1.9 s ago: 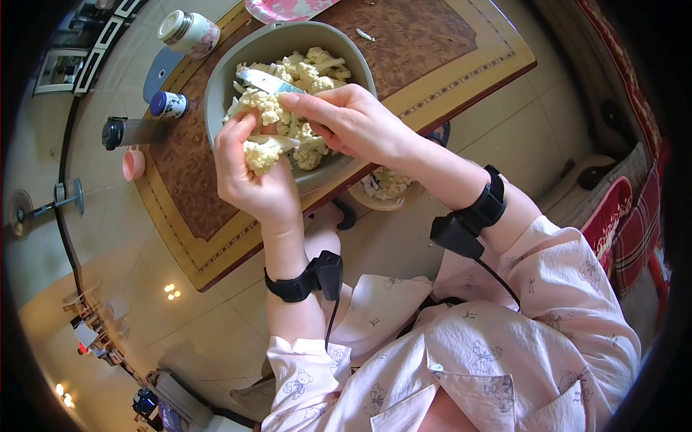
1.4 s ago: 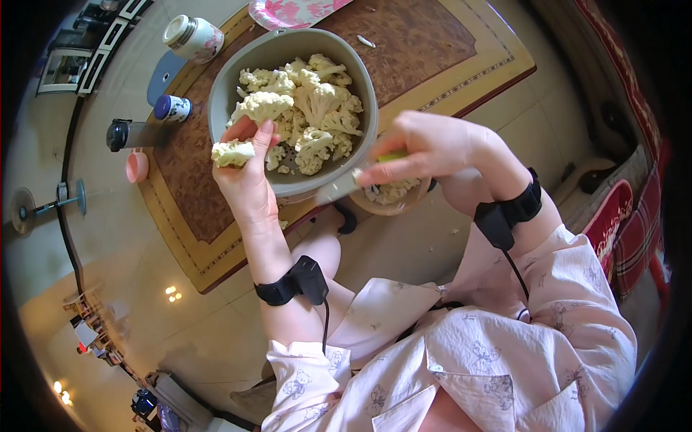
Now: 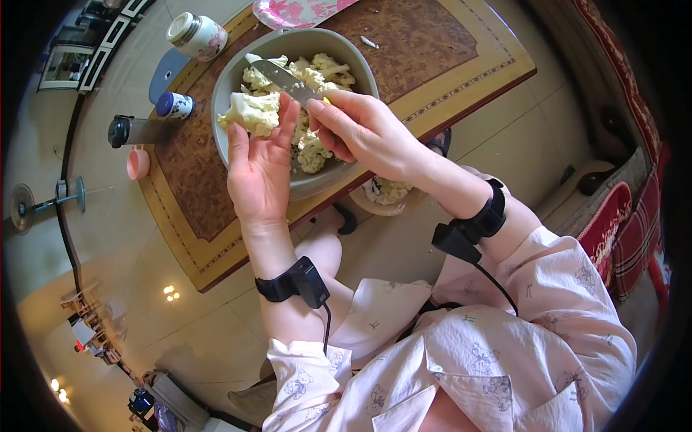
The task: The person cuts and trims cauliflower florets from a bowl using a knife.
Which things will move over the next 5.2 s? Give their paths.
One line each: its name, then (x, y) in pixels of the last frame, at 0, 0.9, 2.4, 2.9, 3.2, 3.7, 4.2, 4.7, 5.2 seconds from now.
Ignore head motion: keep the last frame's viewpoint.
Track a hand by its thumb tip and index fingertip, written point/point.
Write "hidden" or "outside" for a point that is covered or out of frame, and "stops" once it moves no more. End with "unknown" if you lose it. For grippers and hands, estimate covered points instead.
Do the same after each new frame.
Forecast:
green-handled paring knife: (308, 97) (298, 137) (298, 136) (299, 134) (298, 132) (298, 128) (291, 132) (304, 97) (311, 85)
medium cauliflower floret: (254, 112) (250, 119) (251, 125) (264, 120) (266, 121) (267, 120) (272, 127) (285, 125) (283, 117)
left hand: (228, 120)/(248, 91) (244, 136)/(242, 80) (260, 133)/(238, 83) (270, 125)/(255, 77) (273, 125)/(256, 80) (271, 127)/(259, 78) (285, 136)/(273, 85) (270, 136)/(264, 92) (293, 119)/(270, 98)
right hand: (312, 104)/(320, 132) (310, 154)/(312, 131) (304, 152)/(322, 138) (307, 151)/(318, 136) (308, 148)/(317, 134) (302, 144)/(309, 120) (304, 140)/(288, 112) (305, 110)/(303, 86) (312, 102)/(318, 86)

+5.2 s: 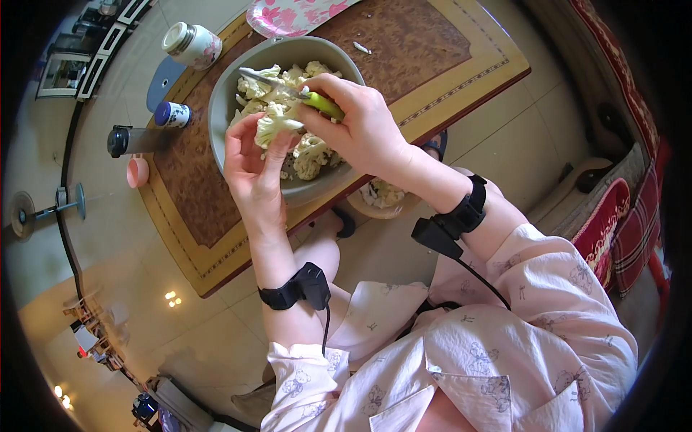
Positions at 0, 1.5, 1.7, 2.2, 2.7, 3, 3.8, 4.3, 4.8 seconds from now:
green-handled paring knife: (303, 95) (346, 61) (337, 64) (331, 72) (315, 86) (321, 89) (324, 85) (304, 136) (299, 134)
cauliflower floret with pointed stem: hidden (246, 120) (249, 112) (250, 112) (276, 102) (276, 101) (261, 123) (239, 124) (242, 127)
left hand: (286, 130)/(263, 109) (232, 121)/(253, 95) (239, 110)/(248, 90) (260, 122)/(244, 99) (294, 124)/(266, 103) (271, 117)/(255, 95) (262, 125)/(239, 95) (224, 138)/(220, 100) (229, 142)/(225, 100)
right hand: (304, 112)/(310, 96) (327, 82)/(329, 82) (324, 78)/(328, 85) (317, 90)/(326, 97) (298, 111)/(296, 101) (302, 113)/(301, 101) (303, 113)/(307, 109) (301, 149)/(307, 132) (301, 148)/(306, 128)

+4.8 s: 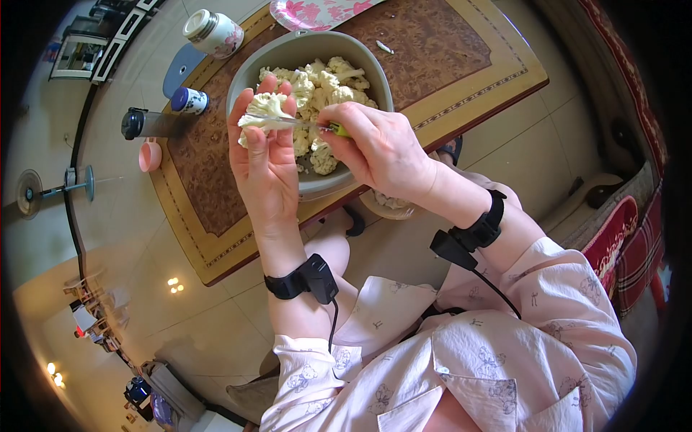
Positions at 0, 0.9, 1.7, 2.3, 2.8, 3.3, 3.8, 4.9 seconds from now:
green-handled paring knife: (322, 126) (318, 129) (314, 137) (316, 138) (316, 124) (321, 106) (368, 66) (396, 59)
cauliflower floret with pointed stem: (265, 114) (267, 120) (272, 127) (281, 127) (292, 117) (287, 127) hidden hidden
left hand: (251, 128)/(249, 87) (258, 132)/(249, 89) (263, 137)/(254, 92) (277, 140)/(264, 86) (288, 111)/(288, 77) (279, 120)/(280, 81) (326, 136)/(289, 96) (304, 123)/(263, 79)
right hand: (322, 140)/(330, 121) (321, 142)/(327, 124) (316, 147)/(326, 133) (315, 151)/(330, 138) (317, 140)/(326, 123) (315, 120)/(317, 108) (352, 78)/(356, 92) (367, 80)/(381, 70)

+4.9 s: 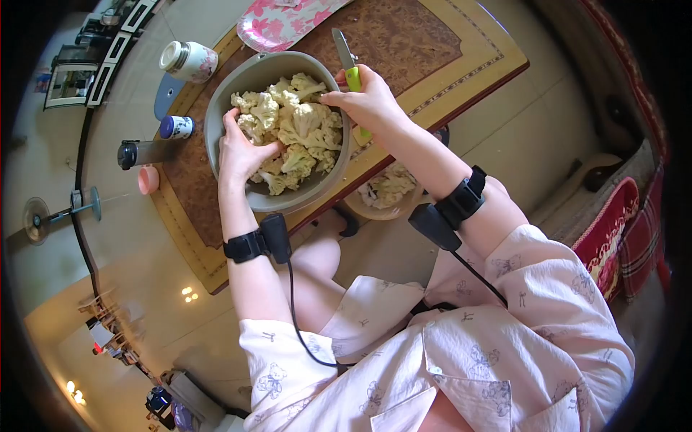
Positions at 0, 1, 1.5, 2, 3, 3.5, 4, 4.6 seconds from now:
small cauliflower floret: (251, 125) (239, 154) (250, 145) hidden hidden hidden hidden hidden
small cauliflower floret: hidden hidden hidden hidden hidden (284, 97) (250, 129) (248, 129)
left hand: (276, 141)/(234, 105) (255, 160)/(242, 117) (272, 135)/(245, 110) (279, 137)/(261, 101) (242, 144)/(223, 111) (293, 136)/(292, 79) (253, 139)/(245, 122) (229, 118)/(224, 111)
right hand: (322, 95)/(338, 82) (322, 88)/(336, 78) (320, 87)/(334, 80) stops

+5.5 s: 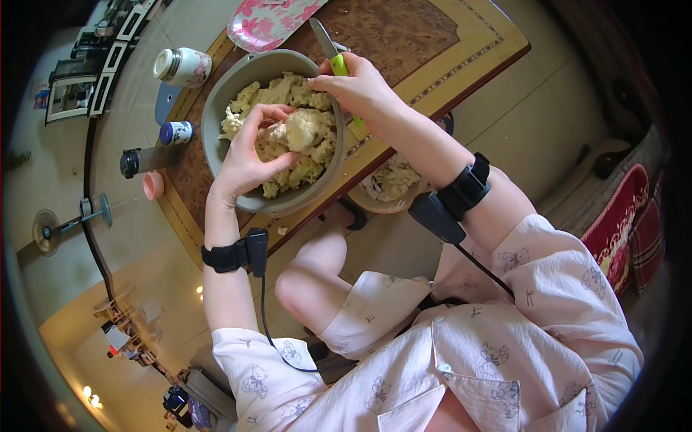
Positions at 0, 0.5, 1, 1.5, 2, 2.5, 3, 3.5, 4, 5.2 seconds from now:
green-handled paring knife: (335, 57) (336, 56) (301, 85) (275, 125) (288, 106) (282, 109) (285, 131) (287, 128) (281, 124) (282, 130)
large cauliflower floret: (302, 130) (268, 124) (267, 154) (232, 164) (241, 153) (230, 151) (235, 160) (233, 158) (241, 150) (270, 162)
left hand: (297, 160)/(290, 113) (284, 139)/(252, 107) (226, 156)/(265, 120) (250, 176)/(210, 129) (241, 163)/(227, 115) (239, 173)/(228, 118) (233, 159)/(239, 112) (250, 158)/(235, 109) (245, 148)/(249, 106) (232, 156)/(258, 118)
right hand: (311, 82)/(323, 75) (311, 81)/(323, 74) (288, 95)/(302, 91) (263, 142)/(271, 124) (275, 137)/(283, 110) (273, 133)/(277, 105) (269, 150)/(284, 126) (269, 147)/(296, 129) (269, 136)/(296, 128) (274, 135)/(294, 129)

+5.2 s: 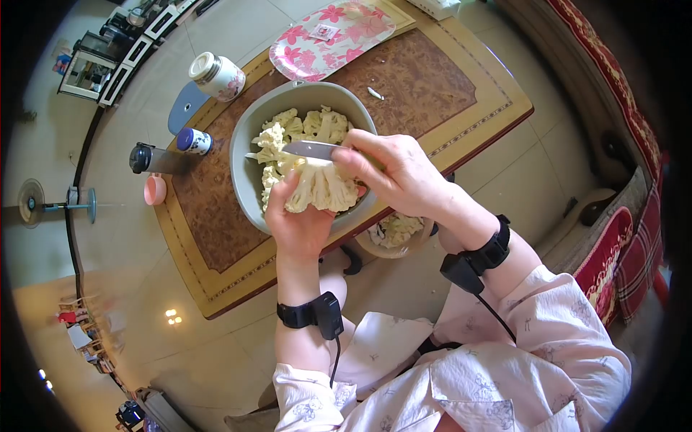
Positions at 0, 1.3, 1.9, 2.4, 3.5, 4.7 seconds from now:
green-handled paring knife: (344, 154) (349, 158) (344, 145) (401, 227) (353, 158) (319, 155)
large cauliflower floret: (321, 184) (307, 185) (314, 168) (290, 158) (309, 185) (289, 164)
left hand: (278, 170)/(308, 141) (333, 184)/(329, 152) (323, 176)/(314, 150) (291, 162)/(298, 137) (285, 167)/(330, 155) (265, 157)/(282, 138)
right hand: (340, 156)/(352, 156) (331, 169)/(360, 163) (334, 158)/(356, 159) (407, 253)/(412, 229) (330, 187)/(358, 165) (321, 165)/(336, 163)

